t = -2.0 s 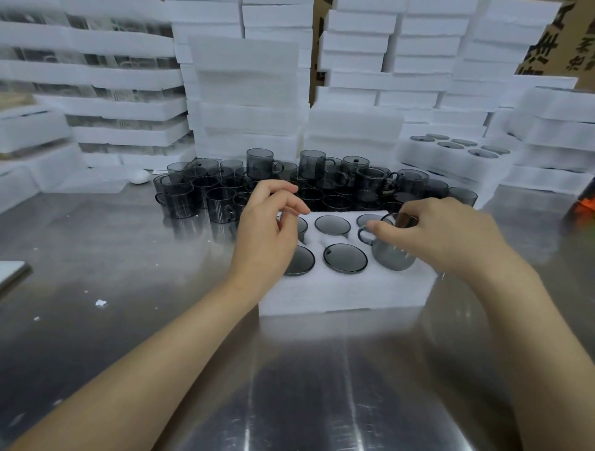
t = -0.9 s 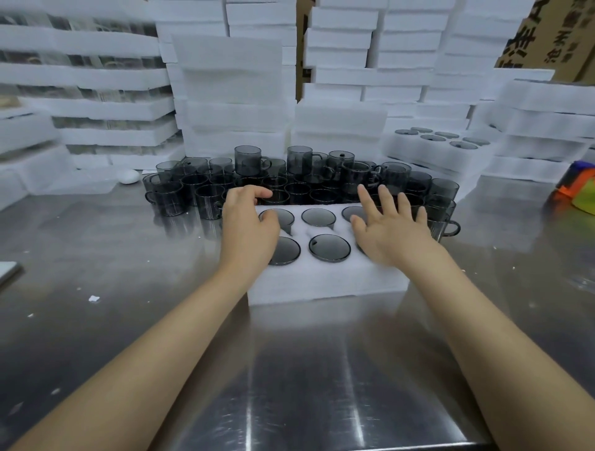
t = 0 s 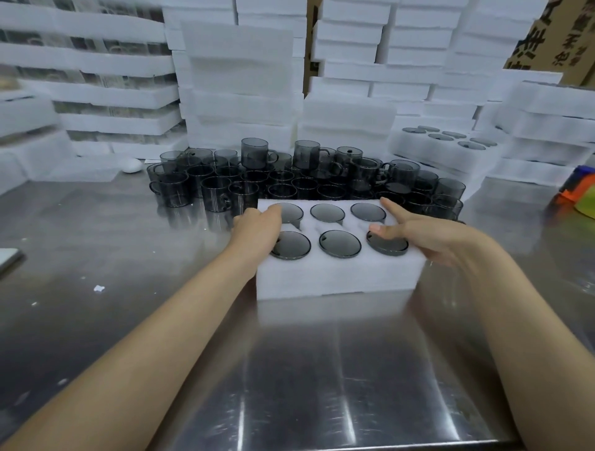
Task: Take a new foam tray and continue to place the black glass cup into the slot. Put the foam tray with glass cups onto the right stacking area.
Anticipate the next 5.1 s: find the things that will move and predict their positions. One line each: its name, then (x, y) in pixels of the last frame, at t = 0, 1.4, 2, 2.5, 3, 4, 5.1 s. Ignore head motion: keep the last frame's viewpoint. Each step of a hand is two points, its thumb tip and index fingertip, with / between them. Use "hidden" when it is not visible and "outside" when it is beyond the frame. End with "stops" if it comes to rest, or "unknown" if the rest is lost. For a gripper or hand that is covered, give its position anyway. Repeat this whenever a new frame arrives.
white foam tray with cups: (339, 249) (329, 166) (462, 101) (452, 124) stops
black glass cup: (388, 243) (387, 161) hidden hidden hidden hidden hidden
black glass cup: (364, 173) (364, 173) (364, 173) (364, 173) (364, 173) (364, 173) (336, 169)
left hand: (273, 208)/(266, 215) (274, 182)/(277, 185) (294, 212)/(310, 219) (298, 218)/(313, 225) (303, 221)/(318, 227) (218, 190)/(246, 203) (313, 212)/(296, 159)
right hand: (365, 228)/(375, 198) (361, 205)/(368, 173) (478, 99)/(501, 94) (428, 117)/(430, 89) (354, 129)/(361, 103) (370, 187)/(351, 159) (333, 194)/(341, 190)

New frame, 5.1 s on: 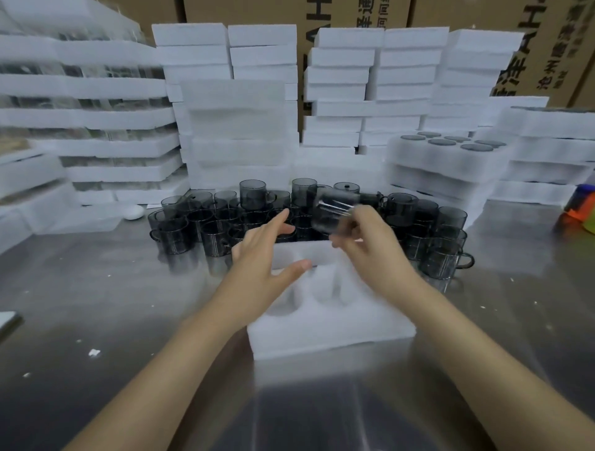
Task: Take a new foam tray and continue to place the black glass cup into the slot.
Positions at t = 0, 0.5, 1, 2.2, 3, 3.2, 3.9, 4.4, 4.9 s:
black glass cup: (333, 211) (305, 247) (303, 244) (263, 239) (263, 240) (269, 249) (277, 248) (280, 256) (280, 259)
left hand: (312, 259)/(292, 205) (308, 272)/(301, 213) (313, 270)/(304, 212) (283, 243)/(249, 213) (279, 237)/(253, 214) (275, 252)/(276, 219) (298, 263)/(284, 253) (273, 252)/(279, 233) (277, 252)/(271, 258)
right hand: (331, 236)/(339, 234) (312, 263)/(307, 215) (311, 263)/(304, 215) (324, 258)/(309, 245) (323, 282)/(304, 269) (323, 283)/(304, 270) (322, 283)/(304, 271) (321, 282)/(305, 269) (321, 277)/(306, 270)

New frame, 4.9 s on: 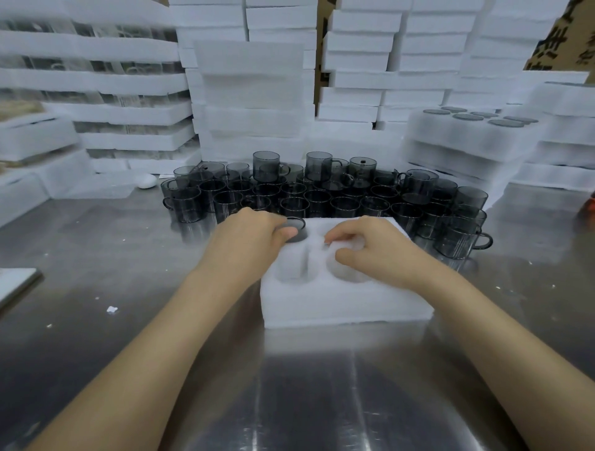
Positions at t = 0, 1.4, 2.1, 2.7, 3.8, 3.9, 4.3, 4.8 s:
black glass cup: hidden (326, 202) (316, 201) (345, 198) (340, 218) (339, 219) (338, 226) (340, 225)
black glass cup: (456, 237) (456, 237) (456, 237) (456, 237) (456, 237) (456, 237) (456, 237) (415, 228)
left hand: (291, 221)/(284, 228) (323, 227)/(308, 171) (325, 225)/(282, 164) (313, 226)/(322, 217) (295, 228)/(314, 224) stops
right hand: (334, 249)/(319, 242) (334, 223)/(331, 218) (337, 216)/(331, 206) (339, 218)/(345, 215) (346, 224)/(331, 216) (343, 226)/(327, 213) (326, 237)/(321, 207) (426, 207)/(418, 198)

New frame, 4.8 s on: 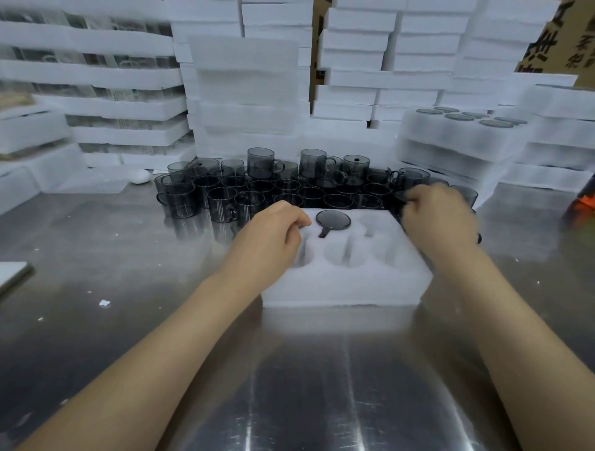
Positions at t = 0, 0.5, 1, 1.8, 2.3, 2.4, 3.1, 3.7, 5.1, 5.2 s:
black glass cup: (407, 226) (364, 216) (317, 205) (306, 208) (329, 194) (335, 188) (378, 213) hidden (372, 219) (372, 219)
black glass cup: hidden hidden (425, 220) (425, 220) (425, 220) (425, 220) (425, 220) (425, 220) (404, 176) (383, 165)
left hand: (288, 224)/(306, 220) (288, 225)/(307, 222) (311, 228)/(306, 188) (319, 230)/(298, 192) (310, 220)/(310, 202) (313, 219)/(312, 217) (314, 218)/(311, 222) (314, 222)/(313, 225) (309, 218)/(296, 240) (309, 218)/(304, 234)
right hand: (417, 205)/(410, 197) (443, 199)/(452, 196) (326, 227)/(326, 222) (316, 232)/(323, 220) (334, 217)/(333, 216) (339, 204)/(345, 211) (389, 214)/(373, 199) (357, 242)/(348, 210) (399, 188)/(397, 181) (382, 185)/(376, 180)

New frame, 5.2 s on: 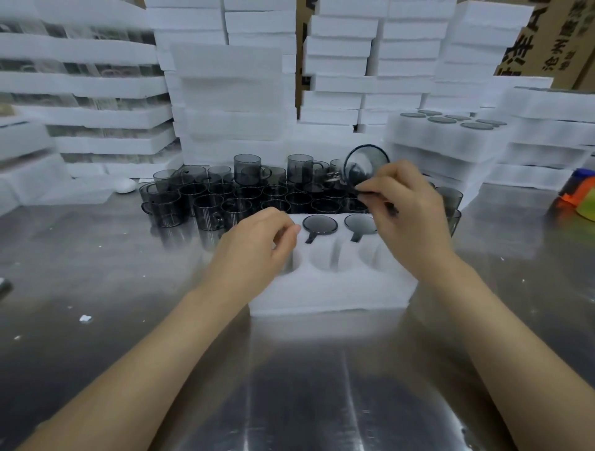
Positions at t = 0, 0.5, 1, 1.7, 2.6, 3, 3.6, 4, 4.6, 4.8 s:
black glass cup: (364, 169) (318, 201) (311, 223) (375, 235) (378, 248) (377, 257) stops
left hand: (294, 224)/(291, 240) (296, 221)/(288, 225) (294, 236)/(298, 199) (294, 242)/(314, 236) (294, 242)/(313, 239) stops
right hand: (366, 189)/(361, 184) (331, 223)/(317, 210) (316, 240)/(314, 232) (367, 228)/(383, 234) (361, 221)/(378, 233) (354, 230)/(345, 206) (350, 231)/(342, 208) (371, 224)/(367, 213) (368, 237)/(353, 225) (376, 244)/(359, 233)

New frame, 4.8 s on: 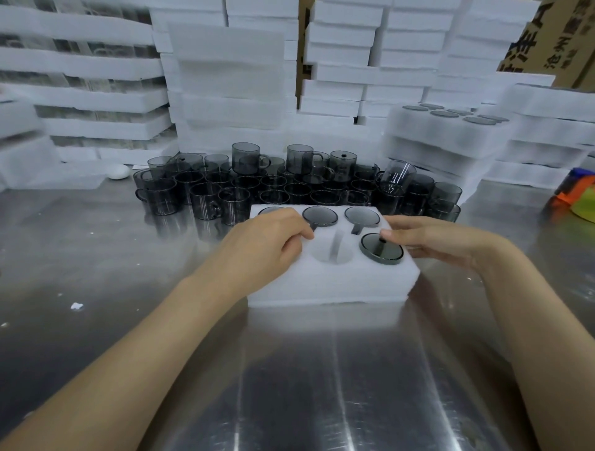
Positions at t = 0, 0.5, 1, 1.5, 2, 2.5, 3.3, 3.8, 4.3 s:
black glass cup: (442, 213) (442, 213) (440, 218) (361, 164) (336, 203) (334, 240) stops
left hand: (294, 232)/(313, 232) (292, 232)/(312, 233) (294, 233)/(312, 233) (296, 234)/(314, 187) (295, 234)/(313, 210) (299, 233)/(317, 195) (295, 233)/(325, 202) (295, 234)/(324, 210) (304, 236)/(323, 225)
right hand: (377, 237)/(359, 226) (368, 230)/(362, 233) (437, 220)/(445, 214) (355, 187)/(369, 182) (324, 230)/(337, 179) (314, 240)/(361, 245) (326, 216)/(349, 240) (348, 214)/(338, 225) (337, 218)/(339, 232)

